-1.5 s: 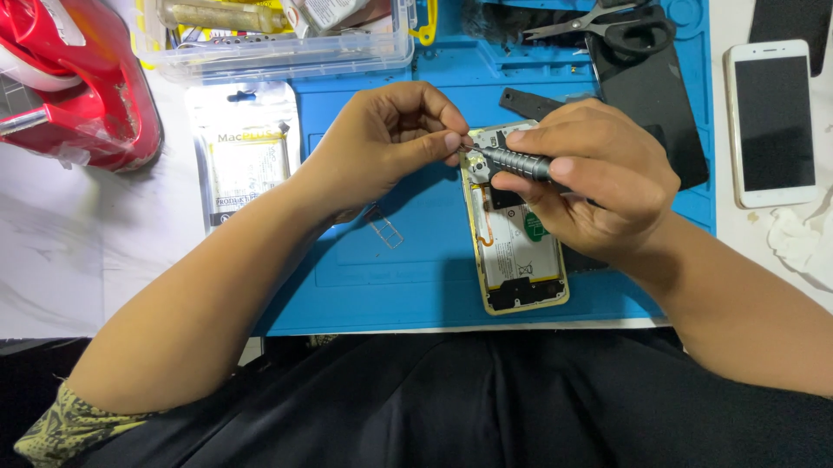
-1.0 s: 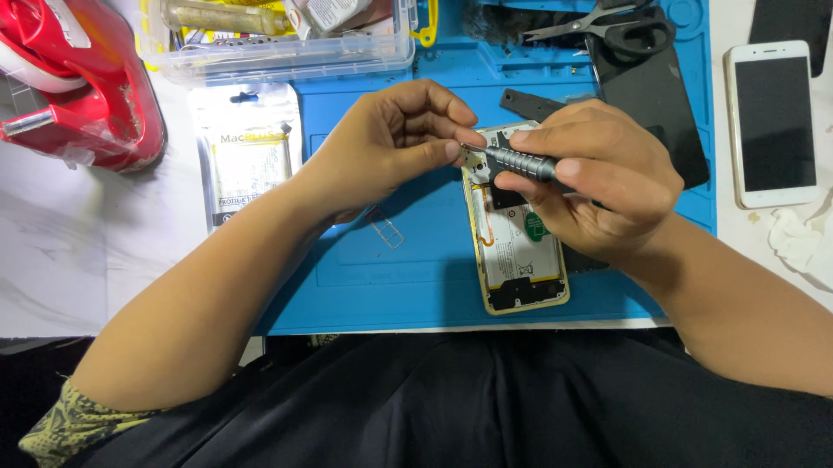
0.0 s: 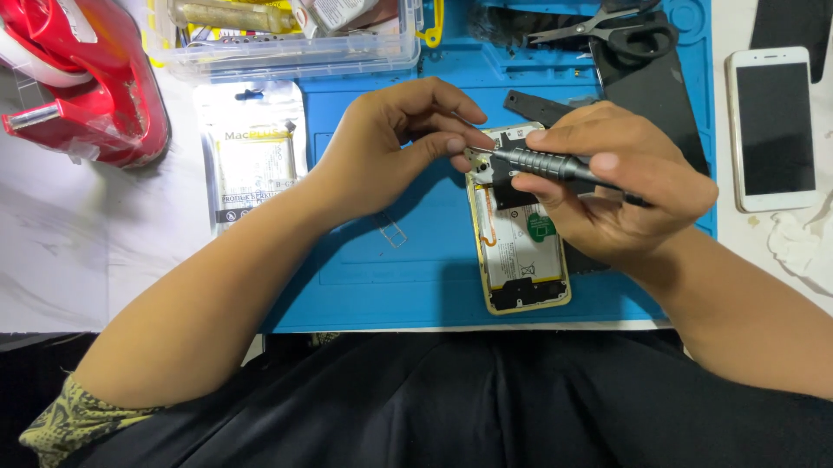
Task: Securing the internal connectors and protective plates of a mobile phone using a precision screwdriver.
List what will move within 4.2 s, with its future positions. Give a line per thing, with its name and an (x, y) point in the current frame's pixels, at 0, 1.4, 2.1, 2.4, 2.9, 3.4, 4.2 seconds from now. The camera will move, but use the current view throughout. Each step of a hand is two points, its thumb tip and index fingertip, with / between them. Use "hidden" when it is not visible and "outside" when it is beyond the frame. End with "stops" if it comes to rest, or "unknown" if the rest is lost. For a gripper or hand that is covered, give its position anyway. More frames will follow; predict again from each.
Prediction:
dark metal precision screwdriver: (557, 168) (574, 148) (567, 155) (568, 155) (568, 157) stops
left hand: (462, 134)/(477, 124) (458, 129)/(477, 112) (479, 156)/(476, 116) (478, 155)/(475, 126) (478, 164)/(481, 130) (475, 161)/(478, 128) (476, 154)/(483, 133)
right hand: (521, 176)/(596, 158) (533, 165)/(617, 127) (528, 172)/(597, 134) (528, 171)/(609, 134) (526, 176)/(607, 136) (522, 174)/(587, 139) (525, 176)/(586, 140)

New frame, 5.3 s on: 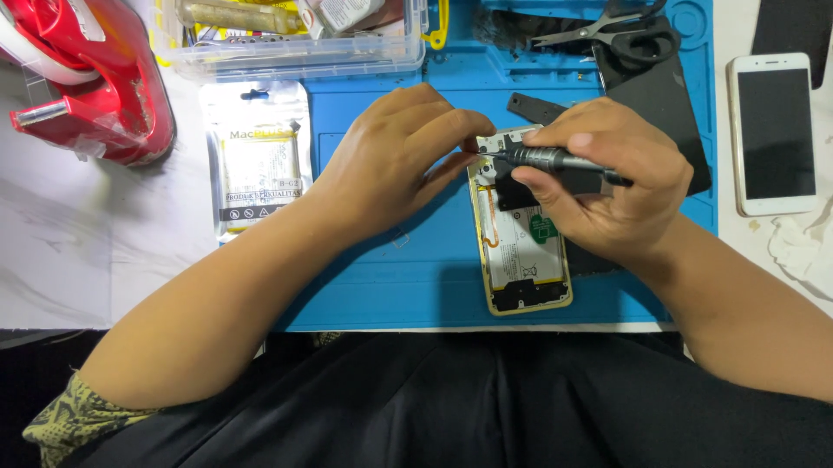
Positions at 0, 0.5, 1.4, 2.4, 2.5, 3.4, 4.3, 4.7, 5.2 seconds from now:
dark metal precision screwdriver: (554, 159) (553, 155) (569, 119) (563, 130) (534, 143) (520, 147) (493, 168) (503, 163) (505, 154)
left hand: (481, 148)/(485, 135) (480, 145)/(484, 136) (459, 140)/(462, 144) (434, 151)/(461, 146) (428, 146)/(455, 140) (434, 150)/(457, 144) (407, 132)/(437, 131) (388, 180)/(397, 190) (355, 193)/(384, 209)
right hand: (517, 175)/(577, 141) (515, 173)/(577, 136) (529, 130)/(581, 77) (518, 145)/(572, 92) (500, 158)/(541, 109) (497, 165)/(521, 116) (475, 177)/(499, 166) (479, 176)/(504, 152) (490, 176)/(513, 128)

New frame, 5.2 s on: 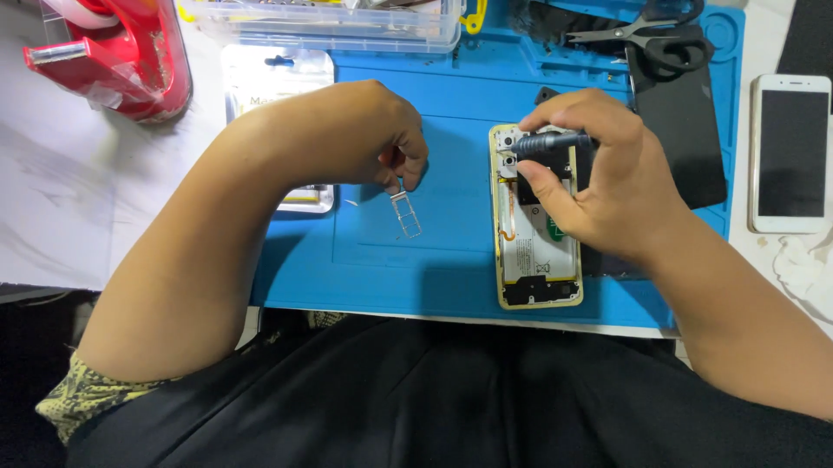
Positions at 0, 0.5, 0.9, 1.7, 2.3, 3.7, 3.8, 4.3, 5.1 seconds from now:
dark metal precision screwdriver: (544, 144) (542, 145) (536, 151) (606, 149) (594, 148) (640, 92) (634, 93) (632, 97) (625, 102)
left hand: (378, 173)/(406, 192) (388, 163)/(401, 188) (436, 132)/(444, 137) (488, 143)/(503, 120) (487, 153)/(503, 130) (474, 148)/(483, 126) (472, 147)/(484, 123) (471, 148)/(480, 127) (428, 170)/(438, 181)
right hand: (522, 167)/(561, 117) (519, 166)/(558, 124) (511, 166)/(547, 137) (547, 158)/(665, 133) (537, 161)/(649, 124) (601, 115)/(656, 44) (598, 116)/(650, 45) (595, 117)/(642, 52) (606, 130)/(622, 62)

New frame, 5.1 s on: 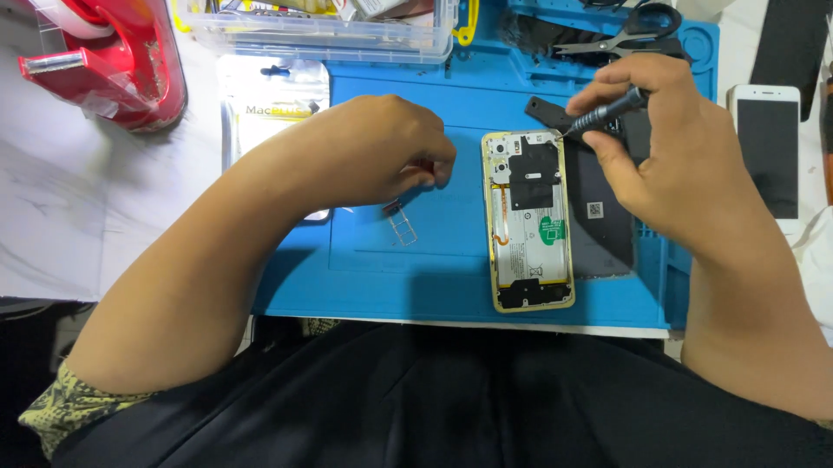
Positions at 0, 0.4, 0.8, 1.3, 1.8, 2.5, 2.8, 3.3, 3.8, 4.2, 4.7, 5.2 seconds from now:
dark metal precision screwdriver: (608, 112) (605, 112) (601, 114) (589, 120) (598, 111) (588, 124) (593, 118) (597, 116) (612, 103) (595, 117) (601, 113) (589, 123)
small SIM card tray: (401, 225) (401, 225) (402, 224) (405, 225) (434, 188) (436, 185) (434, 186) (442, 175) stops
left hand: (421, 177)/(431, 188) (393, 198)/(399, 214) (367, 192)/(389, 213) (368, 183)/(384, 218) (404, 162)/(413, 181) (405, 173)/(414, 187) (406, 173)/(411, 181) (425, 173)/(423, 178) (438, 144)/(430, 149) (436, 129)/(452, 138) (450, 136)/(466, 142) (459, 148)/(467, 154)
right hand: (591, 138)/(604, 74) (571, 129)/(609, 74) (564, 141)/(612, 75) (555, 149)/(590, 98) (570, 142)/(607, 77) (564, 149)/(585, 103) (558, 136)/(606, 82) (573, 134)/(600, 79) (570, 121)/(627, 61) (580, 141)/(599, 94) (578, 136)/(604, 78) (567, 143)/(585, 99)

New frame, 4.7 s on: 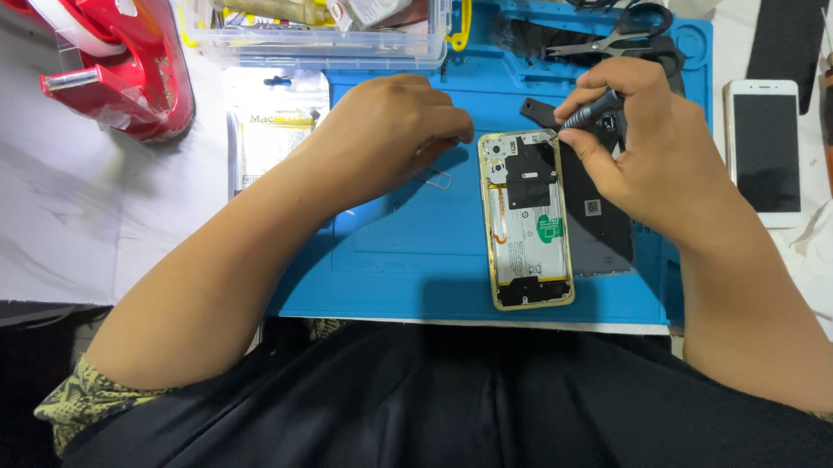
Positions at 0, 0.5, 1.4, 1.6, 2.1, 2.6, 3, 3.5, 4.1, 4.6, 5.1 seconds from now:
dark metal precision screwdriver: (588, 112) (578, 123) (609, 165) (608, 168) (601, 136) (615, 132) (608, 130) (604, 129) (590, 148) stops
left hand: (444, 139)/(459, 144) (453, 150)/(460, 156) (493, 136)/(492, 148) (497, 137)/(495, 147) (464, 91)/(475, 79) (468, 94)/(477, 82) stops
right hand: (568, 135)/(589, 78) (558, 142)/(572, 99) (561, 170)/(668, 156) (559, 170)/(667, 163) (563, 158)/(612, 100) (586, 161)/(621, 91) (581, 160)/(611, 89) (579, 160)/(606, 89) (594, 175)/(572, 117) (555, 175)/(576, 130) (559, 181)/(589, 116)

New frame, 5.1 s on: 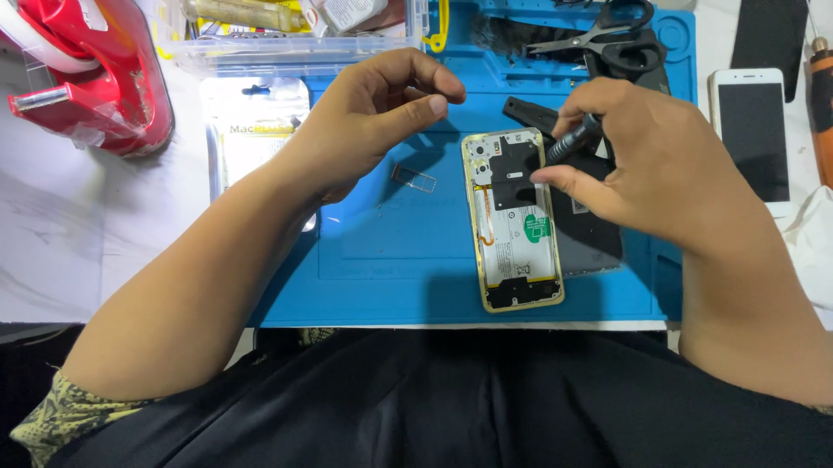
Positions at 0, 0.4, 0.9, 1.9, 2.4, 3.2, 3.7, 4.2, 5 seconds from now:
dark metal precision screwdriver: (570, 142) (564, 147) (555, 157) (564, 153) (566, 139) (558, 148) (566, 141) (560, 149) (566, 135)
left hand: (442, 106)/(456, 94) (443, 111)/(456, 95) (447, 112)/(459, 98) (447, 113)/(459, 101) (452, 124)/(463, 111) (458, 172)/(475, 148) (456, 168)/(473, 144) (455, 167)/(473, 145) (446, 145)/(455, 143)
right hand: (543, 182)/(569, 116) (537, 179)/(561, 117) (539, 182)/(542, 137) (540, 190)/(548, 129) (549, 169)/(559, 105) (537, 175)/(544, 119) (538, 173)/(565, 106) (538, 182)/(558, 118) (539, 169)/(559, 95)

